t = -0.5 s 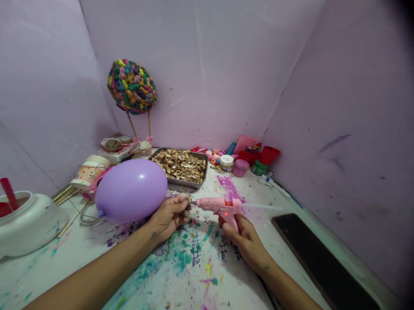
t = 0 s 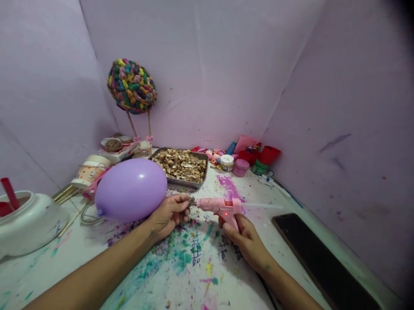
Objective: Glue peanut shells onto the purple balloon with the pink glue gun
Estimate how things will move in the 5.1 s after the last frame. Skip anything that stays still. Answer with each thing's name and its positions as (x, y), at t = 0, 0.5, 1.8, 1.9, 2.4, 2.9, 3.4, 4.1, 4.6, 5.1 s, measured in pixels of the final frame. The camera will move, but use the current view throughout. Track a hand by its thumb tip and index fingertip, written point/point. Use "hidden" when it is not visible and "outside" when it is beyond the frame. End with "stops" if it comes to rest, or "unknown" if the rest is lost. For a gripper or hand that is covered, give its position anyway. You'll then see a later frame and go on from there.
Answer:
pink hot glue gun: (223, 208) (225, 206) (225, 206) (225, 206) (224, 206) (225, 206) (225, 205) (227, 203) (225, 175) hidden
peanut shell piece: (191, 201) (190, 201) (188, 199) (188, 199) (188, 199) (188, 199) (188, 199) (188, 199) (188, 195) (83, 132)
left hand: (191, 205)/(191, 201) (189, 205)/(190, 199) (190, 200)/(186, 201) (190, 201)/(186, 200) (190, 200)/(186, 201) (190, 200)/(187, 201) (191, 201)/(189, 201) (190, 201)/(190, 199) (187, 196)/(185, 198) (82, 136)/(80, 134)
right hand: (223, 223)/(222, 223) (224, 222)/(224, 222) (224, 222)/(223, 221) (224, 222)/(223, 221) (224, 222)/(223, 221) (224, 221)/(225, 221) (225, 221)/(225, 221) (225, 217)/(225, 219) (223, 179)/(220, 182) unknown

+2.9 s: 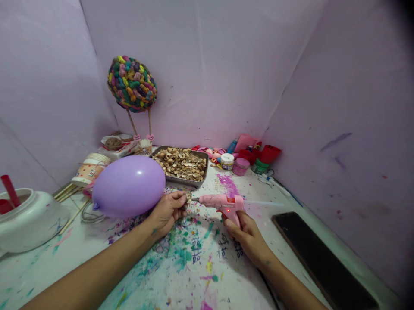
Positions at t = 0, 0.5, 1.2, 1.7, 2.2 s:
pink hot glue gun: (225, 204) (226, 203) (228, 201) (225, 174) hidden
peanut shell piece: (188, 197) (189, 197) (189, 197) (188, 193) (83, 129)
left hand: (191, 198)/(188, 199) (191, 199)/(190, 199) (191, 199)/(190, 197) (187, 194)/(186, 196) (82, 133)/(81, 131)
right hand: (225, 220)/(225, 219) (225, 219)/(226, 219) (226, 215)/(225, 217) (224, 178)/(220, 181) unknown

